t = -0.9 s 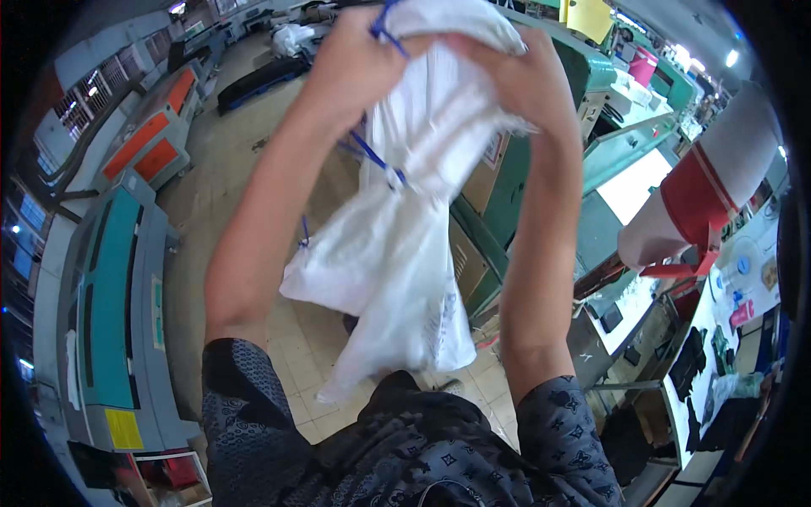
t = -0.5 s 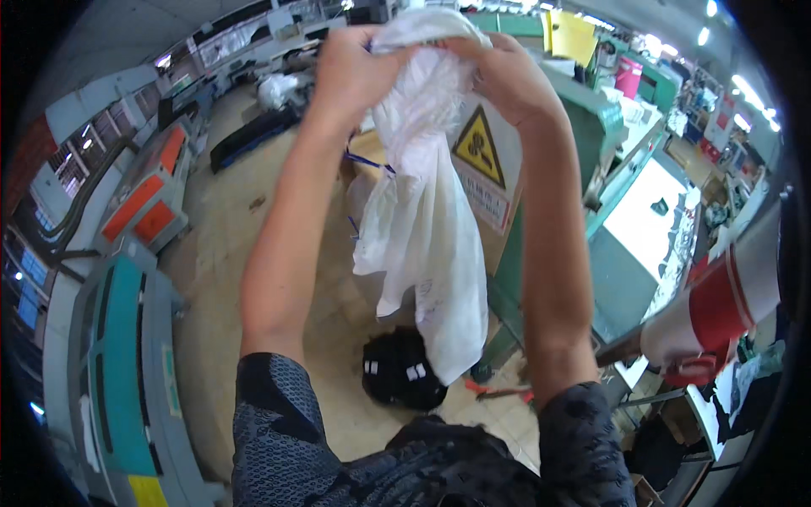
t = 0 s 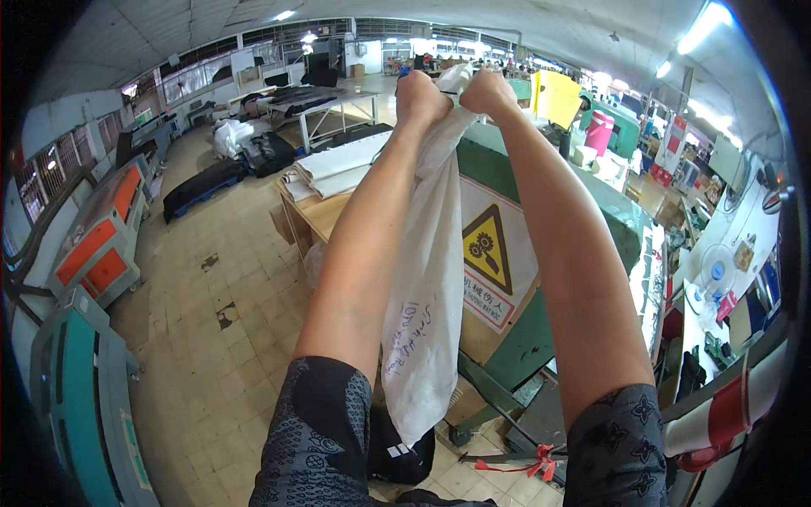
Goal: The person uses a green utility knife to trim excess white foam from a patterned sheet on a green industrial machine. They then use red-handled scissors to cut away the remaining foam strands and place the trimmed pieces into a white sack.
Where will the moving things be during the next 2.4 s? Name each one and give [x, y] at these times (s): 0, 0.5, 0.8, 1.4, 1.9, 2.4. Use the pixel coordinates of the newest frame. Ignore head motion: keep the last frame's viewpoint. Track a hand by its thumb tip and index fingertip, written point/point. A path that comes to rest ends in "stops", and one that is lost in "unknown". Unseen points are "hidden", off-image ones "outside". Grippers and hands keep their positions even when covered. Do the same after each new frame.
white woven sack: [431, 260] [438, 258] [417, 263] [419, 254] [415, 277] [398, 318]
left hand: [441, 98]/[433, 93] [426, 91]/[421, 86] [432, 109]/[420, 97] [413, 111]/[393, 93] [420, 351]/[400, 345] [394, 444]/[393, 418]
right hand: [470, 94]/[474, 87] [458, 101]/[464, 92] [466, 110]/[466, 103] [457, 118]/[457, 88] outside/[473, 506] outside

